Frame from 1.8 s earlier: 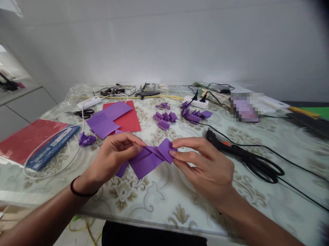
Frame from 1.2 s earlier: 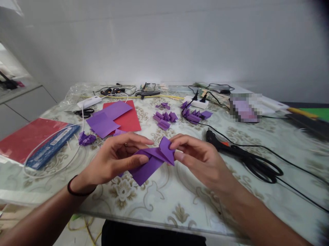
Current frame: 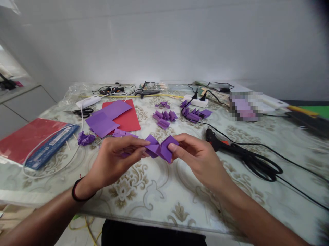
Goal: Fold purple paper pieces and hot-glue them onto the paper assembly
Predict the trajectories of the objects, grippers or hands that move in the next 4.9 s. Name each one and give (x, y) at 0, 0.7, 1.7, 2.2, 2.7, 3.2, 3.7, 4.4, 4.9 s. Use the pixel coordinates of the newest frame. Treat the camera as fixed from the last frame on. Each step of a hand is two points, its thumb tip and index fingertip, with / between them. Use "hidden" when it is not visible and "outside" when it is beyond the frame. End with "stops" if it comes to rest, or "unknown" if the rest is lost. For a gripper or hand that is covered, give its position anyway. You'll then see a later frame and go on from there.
folded purple paper: (160, 149) (161, 151) (160, 152) (158, 151) (158, 152) (157, 156) (156, 157) (161, 163) (160, 171)
left hand: (148, 149)/(152, 145) (146, 151)/(159, 150) (148, 151)/(145, 153) (152, 153)/(151, 141) (151, 153)/(155, 151) (153, 158)/(158, 160) (152, 156)/(154, 158) (153, 161)/(166, 159) (153, 165)/(164, 166)
right hand: (165, 145)/(166, 147) (165, 147)/(164, 148) (164, 150)/(166, 152) (164, 150)/(164, 150) (163, 151)/(163, 150) (157, 156)/(159, 159) (158, 154)/(161, 160) (166, 164)/(161, 168) (166, 174)/(162, 180)

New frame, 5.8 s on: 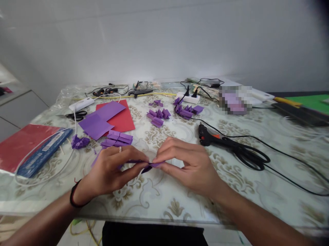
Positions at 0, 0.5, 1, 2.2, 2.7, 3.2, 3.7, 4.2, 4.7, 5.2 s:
folded purple paper: (150, 165) (150, 160) (152, 155) (150, 157) (154, 165) (142, 160) (155, 166) (148, 163) (154, 166) (151, 159)
left hand: (145, 165)/(149, 160) (145, 159)/(148, 153) (143, 155)/(145, 152) (137, 152)/(138, 155) (146, 163)/(148, 166) (132, 154)/(134, 159) (148, 166)/(151, 168) (139, 158)/(139, 163) (145, 162)/(148, 165) (137, 155)/(138, 161)
right hand: (153, 163)/(152, 166) (159, 164)/(156, 167) (156, 150)/(155, 142) (159, 154)/(159, 158) (153, 163)/(152, 169) (168, 153)/(167, 155) (154, 164)/(154, 169) (164, 157)/(165, 161) (154, 163)/(154, 169) (164, 158)/(165, 163)

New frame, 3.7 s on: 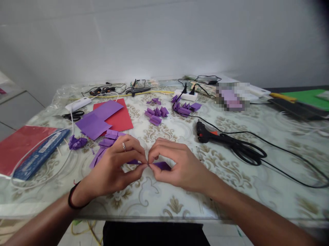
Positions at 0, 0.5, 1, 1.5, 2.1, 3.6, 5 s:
folded purple paper: (153, 165) (146, 161) (152, 164) (149, 158) (150, 165) (150, 160) (145, 147)
left hand: (146, 165)/(149, 166) (137, 157)/(137, 162) (143, 161)/(146, 164) (134, 154)/(136, 160) (147, 163)/(148, 162) (133, 157)/(133, 159) (133, 148)/(136, 137)
right hand: (152, 163)/(152, 168) (162, 156)/(163, 159) (152, 162)/(152, 168) (162, 156)/(163, 161) (155, 162)/(156, 167) (163, 156)/(164, 159) (159, 143)/(156, 148)

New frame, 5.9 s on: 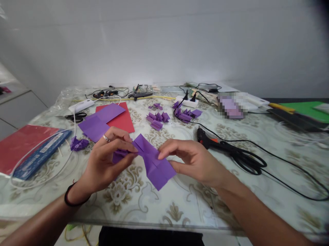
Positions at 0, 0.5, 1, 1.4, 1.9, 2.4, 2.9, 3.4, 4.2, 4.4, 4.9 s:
folded purple paper: (153, 161) (155, 154) (155, 145) (151, 153) (153, 156) (152, 163) (147, 157) (145, 164) (145, 164) (145, 162) (145, 160)
left hand: (135, 152)/(137, 153) (138, 155)/(137, 154) (137, 151)/(136, 143) (146, 160)/(146, 160) (149, 164)/(152, 164) (147, 164)/(152, 150) (145, 157)/(145, 146) (142, 158)/(150, 139) (141, 158)/(142, 148) (142, 158)/(144, 154) (138, 160)/(137, 161)
right hand: (165, 164)/(158, 161) (157, 158)/(161, 158) (157, 149)/(162, 139) (156, 155)/(153, 141) (162, 151)/(159, 155) (162, 159)/(159, 165) (151, 154)/(153, 152) (154, 155)/(152, 150) (151, 159)/(151, 144) (151, 159)/(150, 152) (152, 161)/(148, 159)

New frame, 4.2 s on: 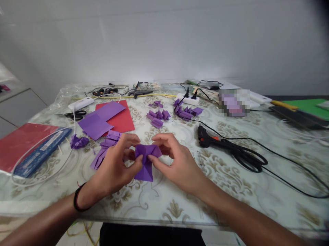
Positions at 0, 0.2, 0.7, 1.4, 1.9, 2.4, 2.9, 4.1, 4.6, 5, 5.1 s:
left hand: (141, 156)/(142, 145) (142, 156)/(145, 152) (138, 158)/(137, 158) (139, 160)/(147, 153) (140, 157)/(145, 155) (143, 156)/(144, 142) (143, 153)/(147, 151) (145, 152)/(147, 141) (144, 148)/(145, 153) (142, 147)/(142, 156) (143, 146)/(145, 149)
right hand: (151, 157)/(151, 142) (151, 157)/(150, 150) (152, 159)/(148, 157) (154, 155)/(147, 157) (154, 153)/(150, 159) (152, 156)/(144, 150) (154, 152)/(149, 150) (153, 150)/(153, 142) (152, 148)/(152, 150) (153, 149)/(153, 152) (152, 148)/(152, 150)

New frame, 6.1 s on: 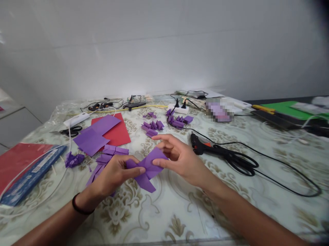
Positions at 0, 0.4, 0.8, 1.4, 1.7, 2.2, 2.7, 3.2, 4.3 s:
folded purple paper: (147, 168) (151, 174) (148, 173) (146, 172) (144, 175) (143, 172) (144, 175) (145, 172) (146, 170)
left hand: (146, 167)/(142, 172) (152, 176)/(151, 184) (148, 168)/(148, 165) (141, 165)/(142, 154) (144, 166)/(140, 153) (138, 160)/(136, 162) (135, 166)/(144, 162) (136, 163)/(139, 157) (134, 166)/(146, 159)
right hand: (151, 162)/(151, 141) (150, 167)/(146, 154) (151, 168)/(151, 157) (148, 167)/(151, 157) (146, 169)/(145, 163) (147, 164)/(150, 161) (149, 168)/(145, 164) (153, 163)/(144, 158) (153, 163)/(145, 153)

